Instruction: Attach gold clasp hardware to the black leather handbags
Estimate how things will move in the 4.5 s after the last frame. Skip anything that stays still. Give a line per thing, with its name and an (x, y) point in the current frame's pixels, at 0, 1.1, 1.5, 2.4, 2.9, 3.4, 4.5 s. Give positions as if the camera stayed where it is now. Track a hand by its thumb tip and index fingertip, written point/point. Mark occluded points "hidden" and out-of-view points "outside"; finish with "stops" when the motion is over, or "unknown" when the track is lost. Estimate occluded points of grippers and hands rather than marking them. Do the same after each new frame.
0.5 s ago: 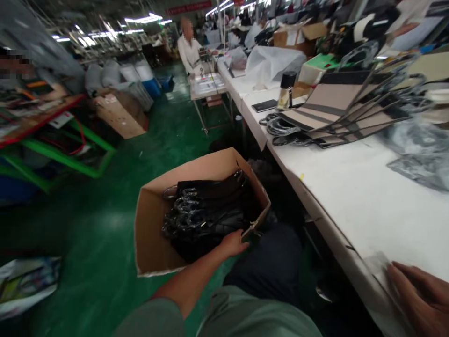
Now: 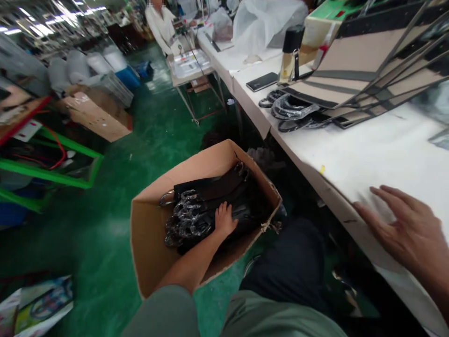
stack of flat black handbag panels: (207, 192) (207, 192) (205, 192) (212, 180) (224, 170) (324, 173) (409, 180)
left hand: (238, 221)/(232, 207) (230, 213)/(234, 200) (220, 196)/(224, 183) (191, 181)/(198, 169) (137, 198)/(172, 168) unknown

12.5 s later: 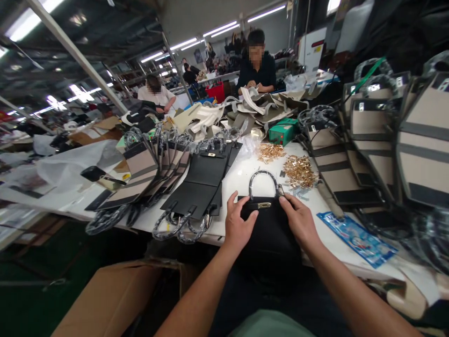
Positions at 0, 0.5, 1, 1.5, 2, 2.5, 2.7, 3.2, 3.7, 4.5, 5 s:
black leather handbag: (270, 229) (265, 232) (260, 229) (261, 230) (259, 227) (258, 231) (262, 233) (254, 238) (256, 235) (252, 224) (251, 222)
gold clasp: hidden hidden hidden hidden hidden (292, 183) (286, 178) (240, 204) stops
left hand: (254, 213)/(250, 200) (244, 204)/(241, 205) (237, 203)/(244, 211) (237, 201)/(240, 216) (236, 202)/(239, 216) (237, 202)/(244, 208) (235, 201)/(236, 196) (241, 205)/(240, 200) (241, 205)/(240, 200) (242, 210)/(241, 202) (238, 202)/(243, 203)
right hand: (282, 198)/(279, 195) (289, 200)/(282, 201) (285, 213)/(283, 207) (283, 196)/(286, 197) (292, 184)/(292, 182) (293, 185)/(293, 182) (286, 183)/(286, 177) (242, 206)/(242, 206) stops

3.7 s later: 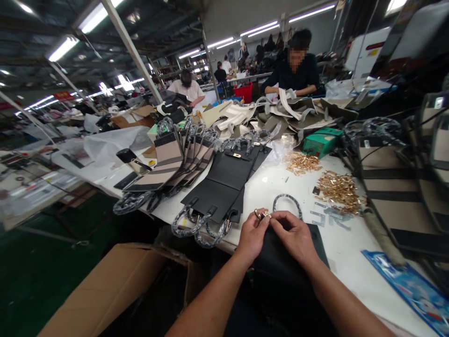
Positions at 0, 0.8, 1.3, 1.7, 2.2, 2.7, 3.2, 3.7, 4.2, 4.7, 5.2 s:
black leather handbag: (284, 257) (279, 242) (279, 240) (282, 240) (279, 241) (279, 243) (278, 242) (280, 247) (284, 253) (283, 249) (293, 252)
gold clasp: (267, 214) (269, 215) (269, 214) (271, 213) (267, 216) (268, 217) (268, 218) (270, 220) (271, 214) (283, 212) (306, 219)
left hand: (269, 218)/(267, 211) (270, 223)/(268, 213) (268, 214)/(272, 215) (277, 222)/(272, 218) (270, 218)/(269, 219) (270, 219)/(271, 219) (272, 221)/(272, 219) (272, 222)/(271, 222) (271, 218)/(270, 213) (267, 215)/(265, 212) (272, 215)/(282, 225)
right hand: (272, 220)/(271, 218) (271, 219)/(268, 217) (271, 216)/(265, 216) (274, 213)/(272, 221) (270, 218)/(270, 224) (273, 220)/(275, 231) (273, 216)/(267, 221) (273, 213)/(270, 223) (276, 219)/(272, 213) (285, 217)/(282, 213) (313, 223)/(309, 230)

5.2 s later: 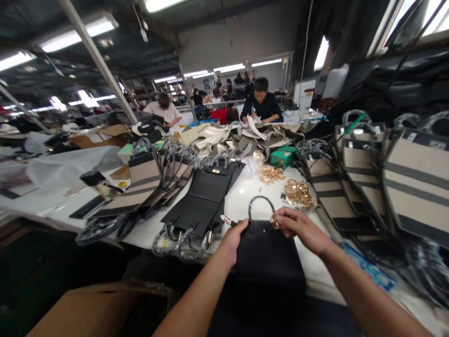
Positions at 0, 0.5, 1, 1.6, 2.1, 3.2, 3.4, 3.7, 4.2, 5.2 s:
black leather handbag: (268, 253) (269, 262) (267, 261) (266, 261) (266, 262) (266, 262) (267, 265) (266, 265) (261, 256) (265, 245)
gold clasp: (273, 220) (275, 233) (269, 234) (265, 235) (265, 236) hidden hidden hidden hidden (268, 234)
right hand: (277, 221)/(276, 229) (278, 235)/(272, 232) (272, 235)/(265, 230) (269, 236)/(265, 235) (269, 239)/(263, 237) (264, 240)/(260, 238) (265, 240)/(259, 238) (263, 240)/(263, 242) (263, 239)/(262, 240) (280, 235)/(276, 220)

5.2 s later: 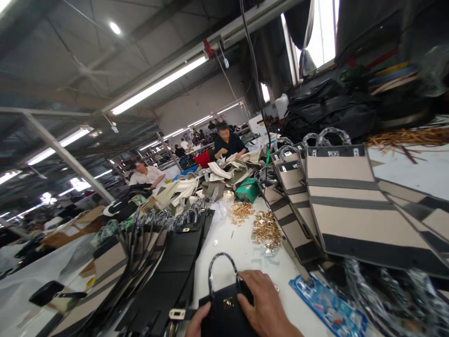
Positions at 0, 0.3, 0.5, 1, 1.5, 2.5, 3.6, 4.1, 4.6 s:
black leather handbag: (228, 320) (230, 319) outside outside outside (225, 317) (228, 305) outside outside
gold clasp: (229, 302) (230, 303) (229, 298) (228, 312) (228, 311) (226, 298) (229, 301) hidden hidden
small gold hardware piece: hidden hidden hidden hidden hidden hidden (233, 225) (198, 301) (214, 304)
left hand: (214, 300)/(226, 293) (215, 297)/(227, 292) (216, 304)/(228, 299) (211, 314)/(219, 309) (210, 314)/(218, 314) (201, 294)/(216, 294) (205, 293)/(214, 294) (202, 297)/(212, 301) (203, 301)/(209, 300)
right hand: (243, 297)/(237, 277) (244, 297)/(239, 281) (244, 297)/(242, 280) (233, 309)/(234, 279) (230, 314)/(230, 313) (236, 262)/(238, 263) (233, 229)/(234, 232) (197, 299)/(205, 297) (210, 311)/(220, 308)

